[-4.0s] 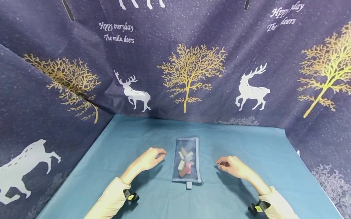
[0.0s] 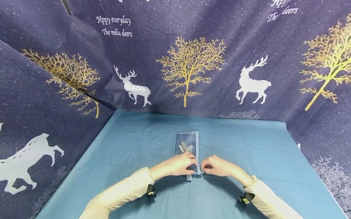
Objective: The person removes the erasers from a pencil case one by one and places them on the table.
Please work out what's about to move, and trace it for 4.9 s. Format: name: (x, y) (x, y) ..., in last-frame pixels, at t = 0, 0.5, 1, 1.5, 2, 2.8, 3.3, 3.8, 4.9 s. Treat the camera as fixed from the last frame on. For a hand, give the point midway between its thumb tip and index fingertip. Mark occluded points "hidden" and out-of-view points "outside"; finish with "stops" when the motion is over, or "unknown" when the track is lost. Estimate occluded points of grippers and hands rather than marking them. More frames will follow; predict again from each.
right hand: (202, 173) (202, 171) (202, 170) (203, 167) (203, 166) (204, 166) (203, 166) (201, 163) unknown

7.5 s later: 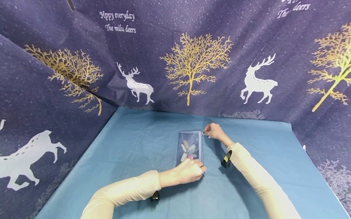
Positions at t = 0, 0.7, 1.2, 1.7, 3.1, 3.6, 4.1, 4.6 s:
left hand: (201, 172) (206, 170) (205, 163) (203, 161) (192, 149) (192, 144) stops
right hand: (204, 133) (205, 141) (203, 148) (205, 151) (199, 154) (199, 154) (197, 152) (193, 151)

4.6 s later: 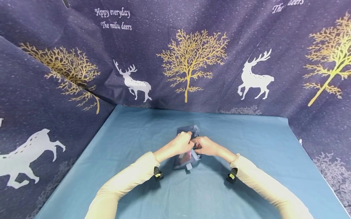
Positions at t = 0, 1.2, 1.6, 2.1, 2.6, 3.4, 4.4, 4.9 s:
pale gray-green eraser: hidden hidden hidden hidden (194, 146) (197, 145) (205, 144) (208, 143)
right hand: (191, 147) (193, 150) (192, 151) (194, 152) (194, 148) (199, 146) (206, 145) (209, 145)

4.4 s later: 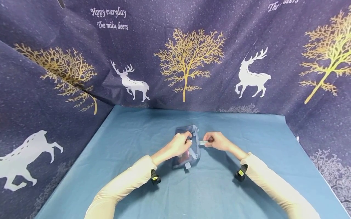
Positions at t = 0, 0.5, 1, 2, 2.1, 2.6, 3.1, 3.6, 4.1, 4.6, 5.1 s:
pale gray-green eraser: (203, 143) (207, 142) (210, 142) stops
right hand: (204, 144) (207, 143) (211, 143) (214, 144) (214, 144) (210, 142) (206, 140) (203, 142) (200, 143) (198, 144) (196, 146)

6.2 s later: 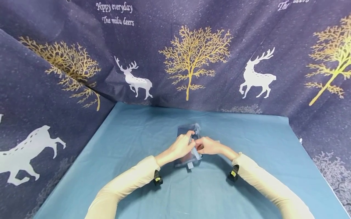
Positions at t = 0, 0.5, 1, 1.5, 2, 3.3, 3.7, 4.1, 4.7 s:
pale yellow-green eraser: hidden hidden hidden hidden (198, 149) (203, 147) (204, 148) (206, 148) (207, 149)
right hand: (195, 152) (196, 153) (197, 153) (198, 152) (198, 150) (204, 149) (206, 150) unknown

